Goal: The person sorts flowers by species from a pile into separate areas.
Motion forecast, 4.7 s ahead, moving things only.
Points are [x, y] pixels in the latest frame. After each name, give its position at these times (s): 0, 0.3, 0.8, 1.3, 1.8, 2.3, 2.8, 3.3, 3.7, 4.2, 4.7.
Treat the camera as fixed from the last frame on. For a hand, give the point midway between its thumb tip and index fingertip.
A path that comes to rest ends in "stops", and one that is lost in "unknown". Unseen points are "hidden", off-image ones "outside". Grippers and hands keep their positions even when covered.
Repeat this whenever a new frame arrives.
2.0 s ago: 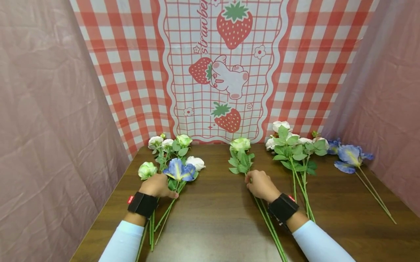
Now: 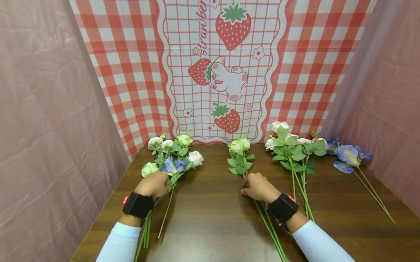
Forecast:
blue iris: [174, 175] [172, 173] [174, 166] [172, 171] [179, 176] [182, 177] [176, 175] [169, 163] [163, 156] [162, 149] [176, 149]
white rose with short leafy stem: [180, 173] [178, 173] [176, 171] [178, 174] [185, 183] stops
left hand: [169, 188] [165, 185] [164, 181] [170, 191] [174, 191] [176, 189] [173, 191] [168, 178] [164, 169] [166, 165] [179, 164]
right hand: [245, 188] [245, 188] [245, 188] [245, 188] [244, 188] [244, 188] [244, 189] [244, 188] [244, 188] [244, 184] [240, 179]

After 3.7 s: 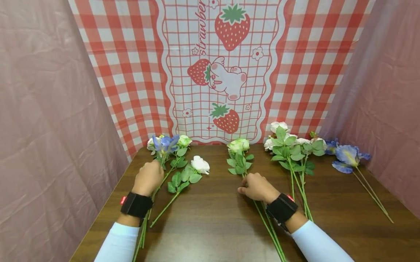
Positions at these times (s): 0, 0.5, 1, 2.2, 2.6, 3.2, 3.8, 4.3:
blue iris: [163, 156] [162, 149] [175, 149] [207, 159] [218, 166] [225, 168] stops
left hand: [163, 169] [165, 165] [178, 164] [210, 175] [220, 182] [226, 186] [228, 191] [228, 190]
right hand: [243, 188] [244, 184] [239, 179] [229, 171] [224, 175] [225, 178] [227, 175] [226, 174]

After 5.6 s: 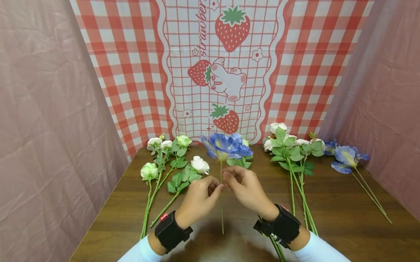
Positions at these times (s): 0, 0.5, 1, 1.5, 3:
blue iris: [221, 164] [212, 159] [208, 158] [215, 147] [341, 112]
left hand: [226, 186] [220, 179] [219, 176] [214, 176] [182, 193]
right hand: [226, 173] [221, 182] [219, 185] [229, 171] [346, 134]

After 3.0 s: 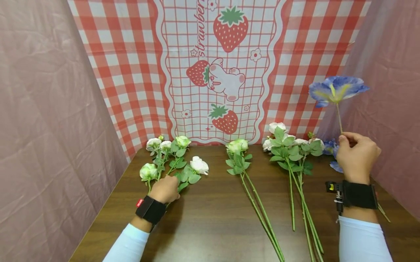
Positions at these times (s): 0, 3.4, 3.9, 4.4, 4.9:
blue iris: [339, 111] hidden [344, 165] stops
white rose with short leafy stem: [184, 183] [184, 182] [182, 175] [179, 166] [182, 161]
left hand: [181, 194] [180, 190] [178, 186] [179, 179] [186, 170]

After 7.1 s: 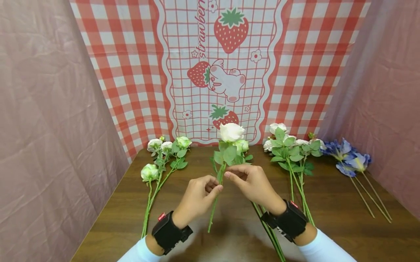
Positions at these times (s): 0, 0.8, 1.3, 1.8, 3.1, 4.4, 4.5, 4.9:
white rose with short leafy stem: [222, 171] [225, 175] [226, 174] [225, 173] [222, 169] [274, 133] [277, 134] [285, 139]
left hand: [226, 185] [229, 190] [232, 198] [232, 201] [227, 191] [166, 182] [165, 183] [166, 186]
right hand: [229, 172] [227, 180] [230, 175] [228, 176] [227, 179] [280, 140] [284, 139] [291, 140]

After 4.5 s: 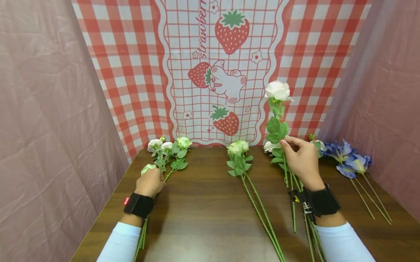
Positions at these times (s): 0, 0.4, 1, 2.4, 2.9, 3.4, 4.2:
white rose with short leafy stem: [281, 135] [289, 139] [292, 148] [293, 162] [291, 157] stops
left hand: [165, 183] [167, 187] [161, 188] [166, 189] [166, 188] [158, 184] [152, 186]
right hand: [284, 140] [291, 141] [296, 149] [294, 168] [294, 163] [292, 151] [275, 152]

